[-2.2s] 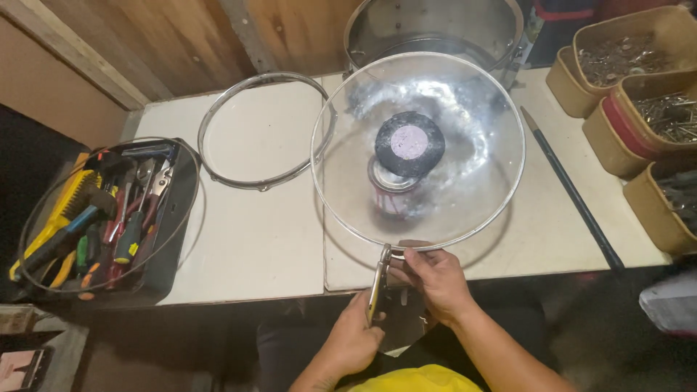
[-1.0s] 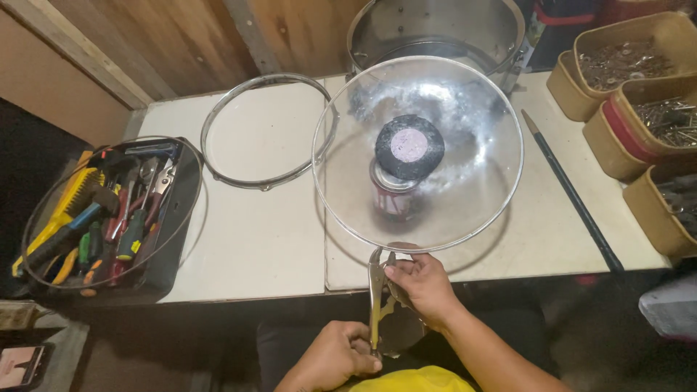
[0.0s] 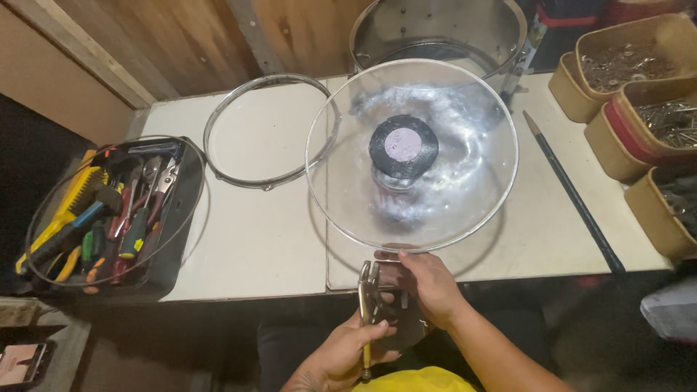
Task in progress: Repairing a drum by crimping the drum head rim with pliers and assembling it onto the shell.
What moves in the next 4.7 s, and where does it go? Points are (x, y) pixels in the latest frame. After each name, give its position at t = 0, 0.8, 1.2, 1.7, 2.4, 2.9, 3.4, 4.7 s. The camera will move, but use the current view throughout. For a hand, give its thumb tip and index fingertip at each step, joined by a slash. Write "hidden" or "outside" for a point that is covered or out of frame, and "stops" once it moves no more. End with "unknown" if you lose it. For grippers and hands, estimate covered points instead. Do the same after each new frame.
metal locking pliers: (367, 307) (382, 303) (383, 305) (384, 301) (382, 296) (372, 289) (364, 286) (366, 286)
left hand: (388, 322)/(389, 300) (397, 325)/(396, 310) (398, 369)/(391, 306) (391, 358)/(396, 306) (389, 342)/(398, 307) (371, 327)/(384, 305) (376, 313)/(368, 310) (369, 308)/(373, 301)
right hand: (400, 251)/(378, 255) (374, 289)/(381, 248) (378, 285)/(386, 246) (408, 247)/(387, 249) (410, 246)/(388, 246) (413, 251)/(405, 245) (411, 257)/(398, 250) (400, 258)/(395, 249)

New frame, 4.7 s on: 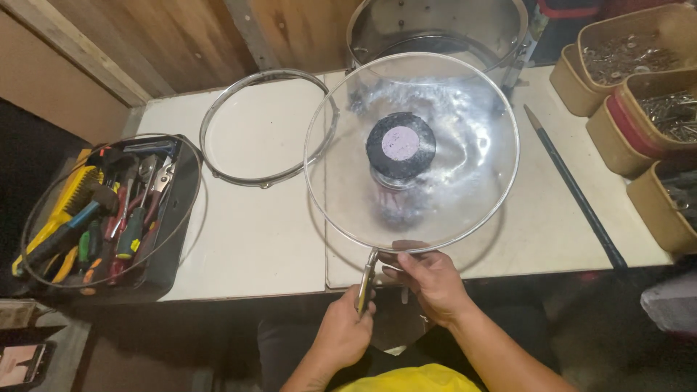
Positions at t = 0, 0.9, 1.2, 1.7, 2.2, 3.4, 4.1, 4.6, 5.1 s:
clear drum head with black center dot: (405, 148) (404, 150) (404, 150) (401, 153) (415, 159) (421, 154) (412, 154) stops
left hand: (369, 306)/(373, 299) (369, 306)/(370, 304) (372, 302)/(367, 308) (380, 309)/(367, 305) (376, 308)/(364, 307) (381, 298)/(373, 301) (380, 296)/(367, 296) stops
right hand: (400, 256)/(395, 246) (406, 255)/(398, 248) (404, 255)/(395, 248) (398, 261)/(388, 252) (421, 276)/(407, 258) (403, 260)/(396, 251) (407, 262)/(393, 263) (403, 259)/(398, 251) (399, 262)/(393, 250)

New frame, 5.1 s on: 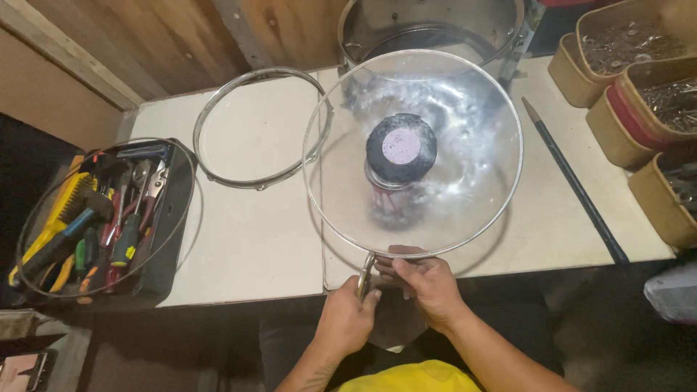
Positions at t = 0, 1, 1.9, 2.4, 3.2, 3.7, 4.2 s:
clear drum head with black center dot: (406, 150) (408, 128) (414, 132) (425, 133) (410, 145) stops
metal locking pliers: (365, 279) (396, 263) (418, 285) (470, 285) (444, 289) (450, 297) (453, 294)
left hand: (376, 293)/(368, 291) (408, 262)/(402, 276) (438, 281)/(418, 290) (406, 231)/(404, 233) (388, 238)/(382, 241) stops
right hand: (395, 263)/(390, 250) (370, 348)/(380, 303) (396, 350)/(405, 319) (469, 341)/(458, 303) (435, 331)/(436, 297) (450, 351)/(440, 298) (452, 350)/(446, 298)

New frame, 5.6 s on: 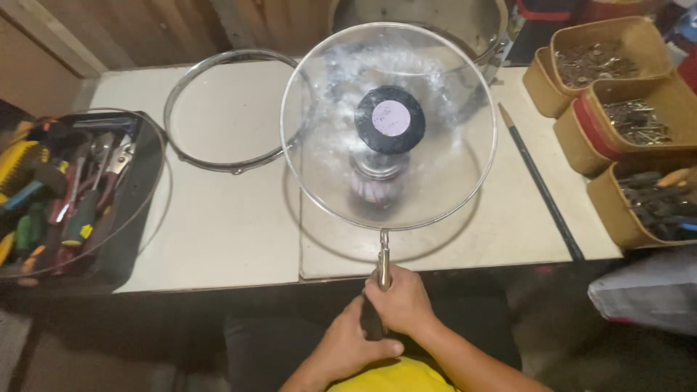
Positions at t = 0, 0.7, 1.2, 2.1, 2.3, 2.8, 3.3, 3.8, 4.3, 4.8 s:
clear drum head with black center dot: (390, 122) (383, 133) (384, 135) (381, 136) (380, 135) (378, 136) (379, 133) (384, 133) stops
metal locking pliers: (382, 274) (364, 279) (363, 280) (359, 290) (360, 291) (357, 287) (358, 281) (361, 279) (360, 288) (361, 290)
left hand: (400, 346)/(382, 297) (380, 337)/(386, 316) (382, 328)/(383, 305) (371, 347)/(377, 301) (368, 343)/(375, 300) (374, 331)/(369, 310) (377, 329)/(378, 309) (366, 332)/(358, 327) (369, 343)/(374, 301) (368, 345)/(375, 308)
right hand: (371, 281)/(374, 286) (346, 316)/(357, 298) (353, 310)/(357, 302) (389, 239)/(383, 236) (386, 238)/(378, 234) (385, 237)/(378, 232) (348, 316)/(355, 271) (339, 312)/(345, 301) (392, 239)/(390, 235) (387, 242)/(384, 237)

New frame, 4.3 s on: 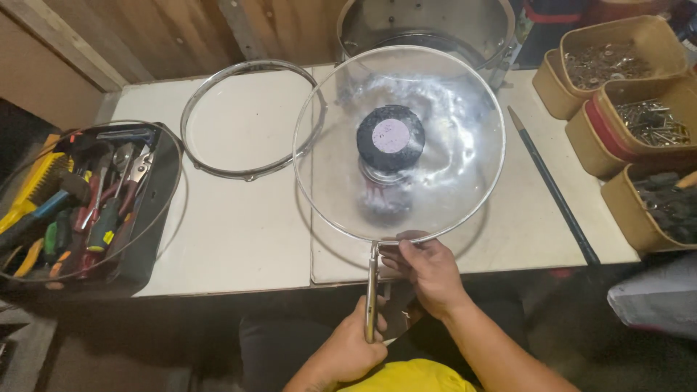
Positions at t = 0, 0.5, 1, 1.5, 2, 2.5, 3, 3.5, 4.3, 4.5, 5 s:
left hand: (381, 346)/(385, 305) (380, 348)/(386, 312) (380, 332)/(385, 323) (380, 332)/(391, 317) (380, 342)/(384, 315) (379, 346)/(387, 304) (375, 337)/(390, 312) (380, 335)/(388, 321) (379, 348)/(387, 306) (380, 347)/(388, 306) (377, 338)/(383, 316)
right hand: (402, 243)/(400, 238) (397, 246)/(394, 241) (351, 330)/(355, 301) (351, 317)/(360, 304) (423, 230)/(415, 234) (418, 232)/(410, 235) (365, 300)/(373, 267) (354, 317)/(361, 303) (403, 238)/(401, 239) stops

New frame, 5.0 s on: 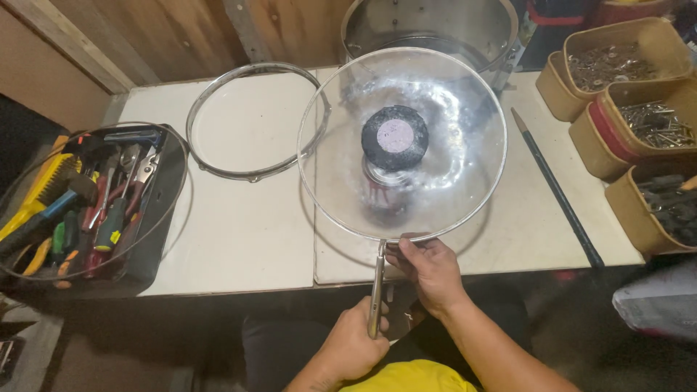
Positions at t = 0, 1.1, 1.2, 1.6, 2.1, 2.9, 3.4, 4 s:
metal locking pliers: (377, 290) (376, 289) (377, 289) (369, 292) (368, 287) stops
left hand: (380, 339)/(386, 317) (389, 339)/(387, 311) (395, 337)/(391, 298) (375, 341)/(383, 297) (374, 324)/(378, 303) (361, 309)/(364, 303) (360, 323)/(373, 301) (356, 322)/(371, 306)
right hand: (403, 242)/(404, 239) (412, 238)/(406, 237) (412, 237)/(409, 237) (399, 243)/(393, 242) (397, 244)/(391, 242) (393, 251)/(385, 246) (393, 254)/(387, 250) (391, 255)/(384, 252)

